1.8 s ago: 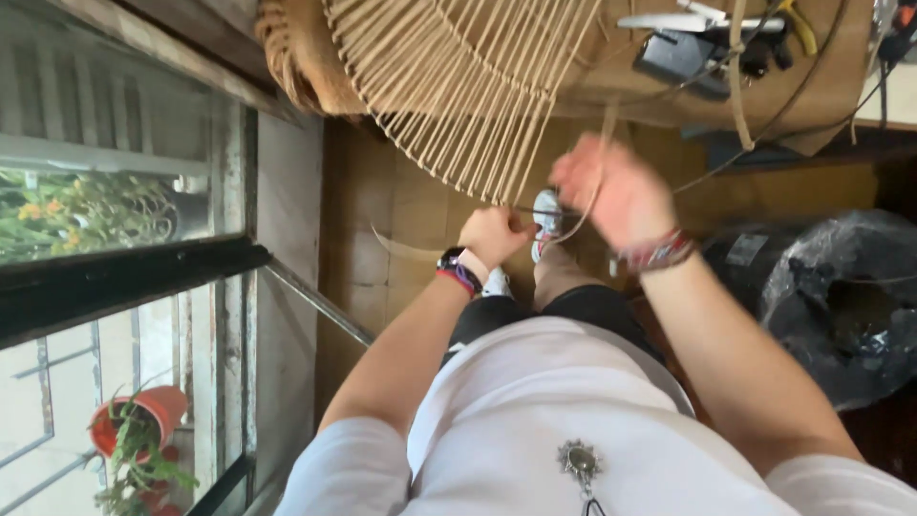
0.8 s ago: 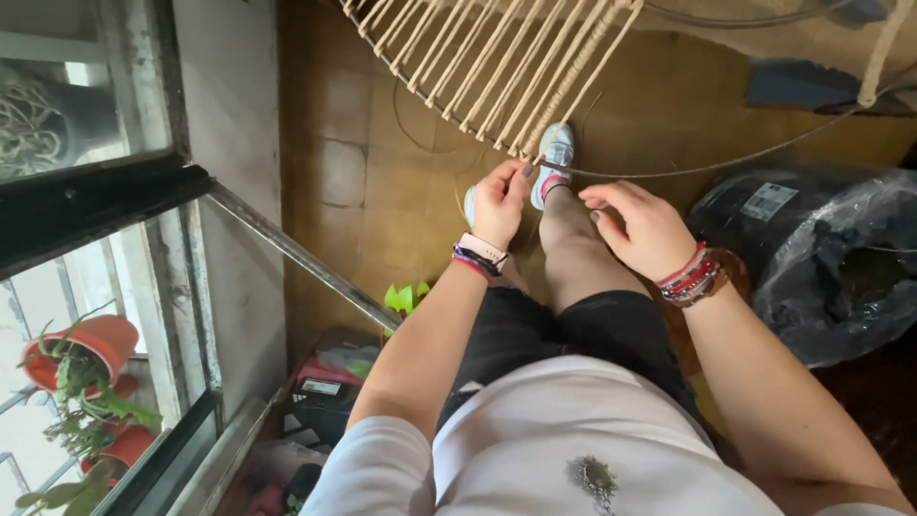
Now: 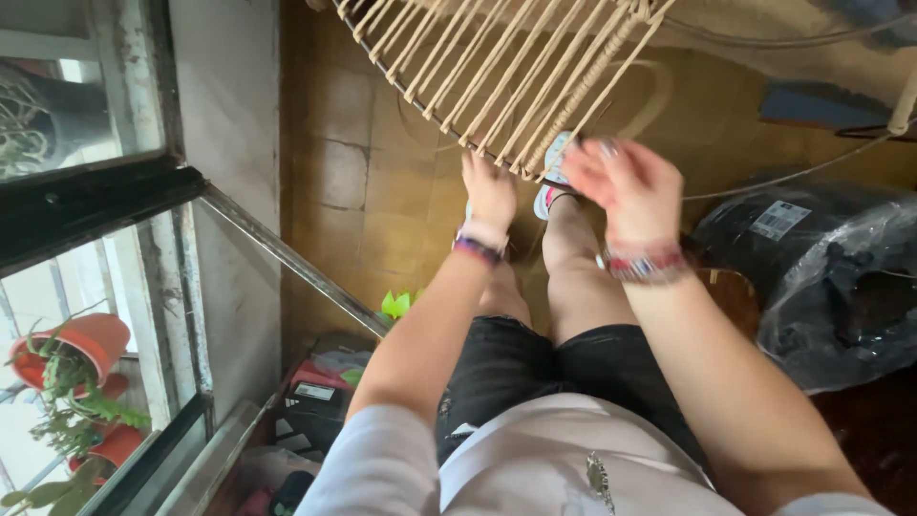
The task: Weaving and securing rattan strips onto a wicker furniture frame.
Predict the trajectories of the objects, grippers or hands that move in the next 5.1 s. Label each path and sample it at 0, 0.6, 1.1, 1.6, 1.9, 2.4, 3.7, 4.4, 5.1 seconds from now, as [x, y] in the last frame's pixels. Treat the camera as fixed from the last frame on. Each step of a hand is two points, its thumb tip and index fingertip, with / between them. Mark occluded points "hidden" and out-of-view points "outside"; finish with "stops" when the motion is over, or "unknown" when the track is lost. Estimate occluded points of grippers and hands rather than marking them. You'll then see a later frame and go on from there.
long tan rattan strip: [573, 139] [526, 274] [503, 285] [523, 248] [527, 271] [526, 281] [534, 290] [552, 306] [563, 149]
left hand: [510, 149]/[521, 147] [525, 223]/[534, 249] [530, 251]/[522, 272] [525, 252]/[513, 256] [515, 261]/[501, 252] [520, 257]/[515, 257] [536, 260]/[539, 274] [520, 254]/[502, 252] [570, 173]/[565, 173]
right hand: [592, 145]/[586, 149] [554, 304]/[542, 301] [556, 224]/[548, 233] [556, 274]/[538, 263] [582, 268]/[567, 245] [578, 275]/[563, 289] [560, 310]/[553, 308] [603, 263]/[575, 241] [561, 139]/[557, 149]

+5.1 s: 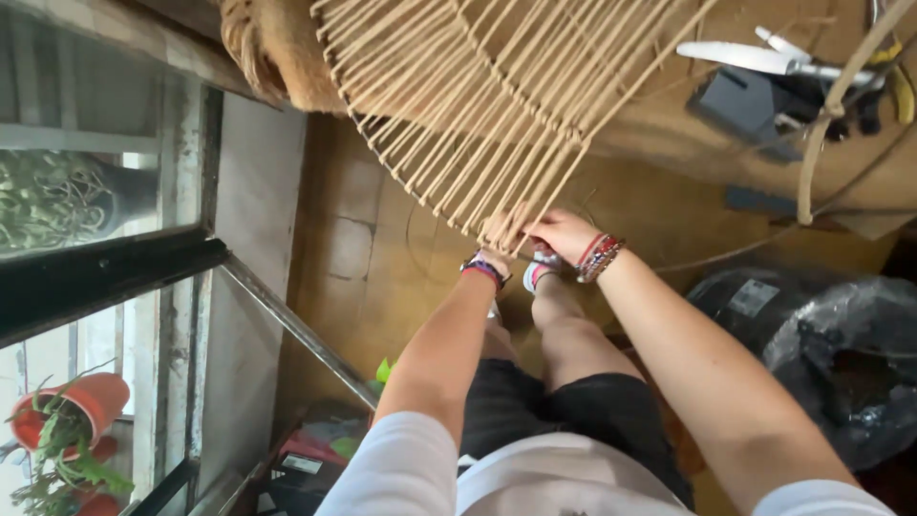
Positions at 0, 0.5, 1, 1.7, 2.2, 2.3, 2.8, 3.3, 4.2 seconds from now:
long tan rattan strip: [524, 234] [614, 93] [600, 149] [544, 260] [556, 261] [584, 213] [485, 277] [506, 332] [518, 341]
left hand: [530, 253]/[527, 253] [591, 157]/[596, 126] [589, 156]/[587, 154] [532, 264]/[535, 267] [524, 263]/[517, 262] [509, 267]/[501, 254] [514, 264]/[498, 250] [529, 260]/[550, 270] [528, 269]/[537, 257]
right hand: [522, 226]/[520, 234] [617, 74]/[617, 102] [598, 189]/[587, 196] [569, 327]/[558, 327] [579, 298]/[555, 282] [627, 246]/[587, 213] [628, 268]/[598, 247] [531, 365]/[528, 368] [566, 339]/[556, 342]

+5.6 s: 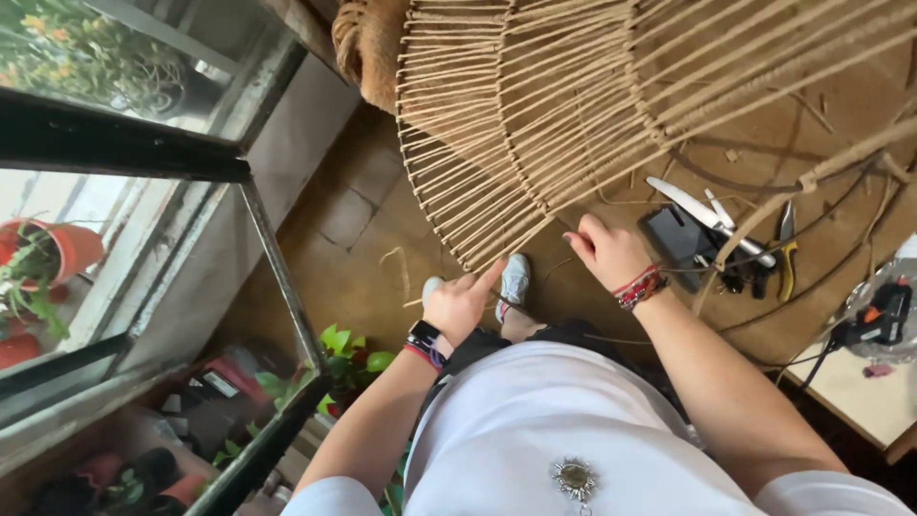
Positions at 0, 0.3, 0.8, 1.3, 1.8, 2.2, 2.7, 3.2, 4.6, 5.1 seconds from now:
long tan rattan strip: [494, 261] [547, 237] [604, 222] [705, 136] [612, 276] [547, 290] [538, 282] [536, 287] [552, 347] [551, 272]
left hand: [483, 282]/[504, 262] [549, 249]/[550, 232] [576, 248]/[588, 232] [704, 138]/[702, 149] [572, 286]/[557, 289] [517, 284]/[521, 272] [520, 288]/[524, 274] [531, 290]/[538, 298] [531, 313]/[529, 300] [553, 245]/[563, 259]
right hand: [570, 236]/[587, 238] [597, 195]/[591, 188] [685, 118]/[684, 103] [745, 124]/[730, 123] [760, 175]/[728, 183] [602, 304]/[587, 312] [526, 338]/[525, 350] [506, 357]/[505, 363] [542, 365]/[546, 325] [532, 371]/[541, 350]

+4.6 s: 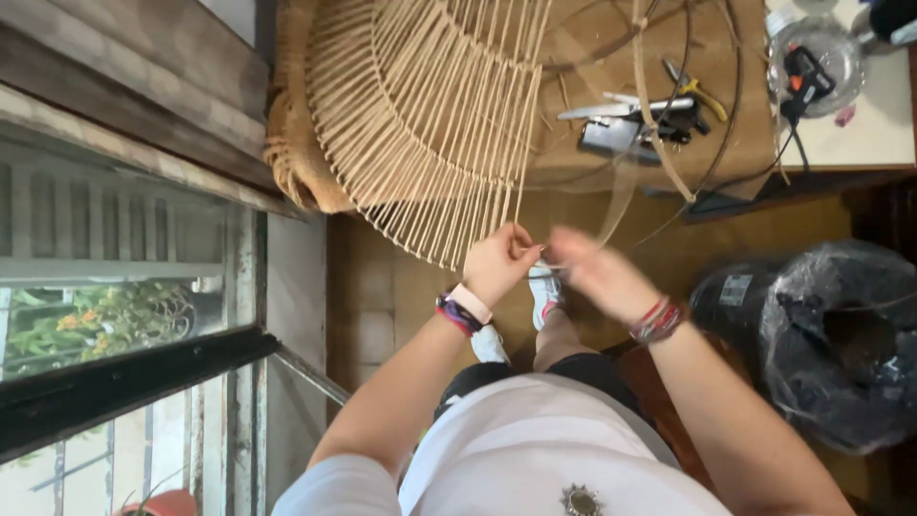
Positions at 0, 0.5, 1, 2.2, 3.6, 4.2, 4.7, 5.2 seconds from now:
long tan rattan strip: [573, 259] [539, 225] [534, 207] [550, 270] [555, 290] [532, 321] [557, 334] [527, 272]
left hand: [541, 251]/[534, 245] [524, 205]/[540, 210] [525, 204]/[540, 206] [518, 274]/[532, 272] [521, 305]/[502, 307] [519, 303]/[523, 303] [513, 297]/[503, 299] [507, 296]/[509, 290]
right hand: [571, 269]/[554, 245] [586, 307]/[581, 289] [556, 185]/[546, 178] [578, 320]/[570, 316] [573, 238]/[555, 231] [550, 300]/[545, 301] [564, 279]/[549, 285] [547, 283]/[539, 253]

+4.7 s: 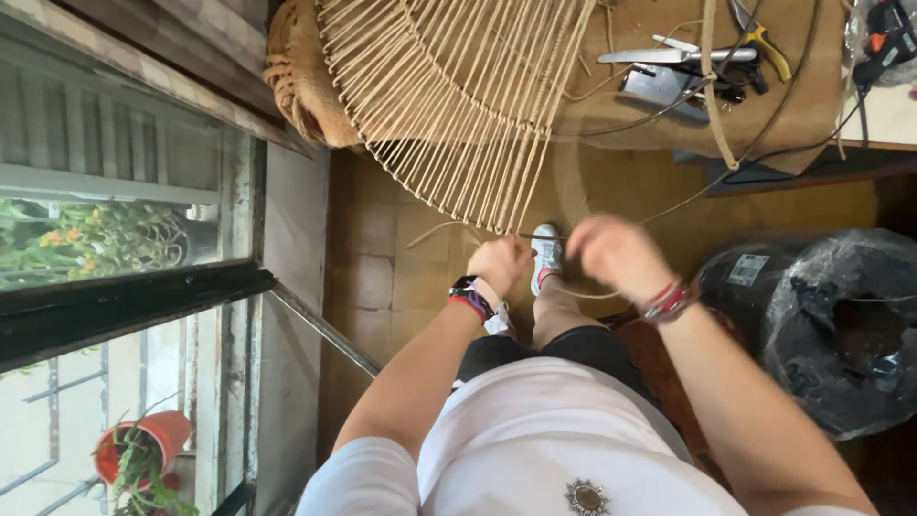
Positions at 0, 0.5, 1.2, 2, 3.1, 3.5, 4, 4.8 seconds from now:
long tan rattan strip: [573, 292] [546, 225] [517, 246] [534, 312] [535, 300] [535, 322] [535, 301] [526, 292]
left hand: [529, 249]/[517, 250] [521, 249]/[523, 243] [511, 247]/[515, 249] [520, 264]/[530, 270] [527, 292]/[516, 302] [527, 285]/[521, 303] [530, 294]/[508, 298] [522, 285]/[522, 296]
right hand: [590, 234]/[572, 239] [567, 238]/[562, 205] [561, 234]/[547, 227] [558, 335]/[553, 333] [554, 314]/[548, 315] [552, 329]/[545, 331] [557, 287]/[543, 275] [547, 313]/[549, 290]

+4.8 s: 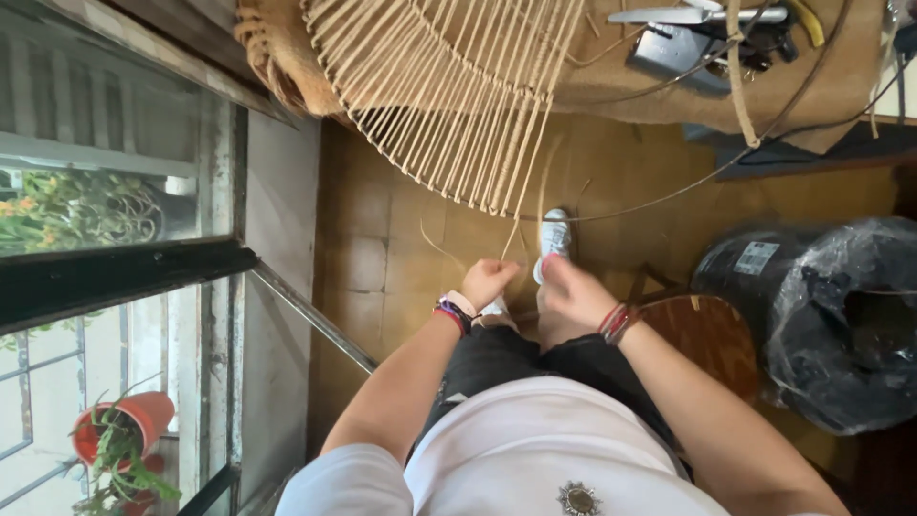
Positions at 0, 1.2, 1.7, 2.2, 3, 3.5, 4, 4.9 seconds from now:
long tan rattan strip: [523, 272] [523, 196] [569, 54] [570, 43] [529, 269] [574, 288] [530, 344] [545, 223]
left hand: [519, 265]/[519, 278] [525, 188]/[520, 195] [557, 96]/[557, 69] [560, 55]/[560, 54] [536, 217]/[549, 218] [528, 210]/[537, 219] [541, 214]/[533, 237] [540, 220]/[533, 240]
right hand: [545, 296]/[548, 271] [525, 188]/[524, 194] [572, 39]/[572, 56] [604, 104]/[601, 78] [552, 287]/[556, 296] [619, 161]/[600, 147] [564, 267]/[560, 269] [574, 277]/[574, 271]

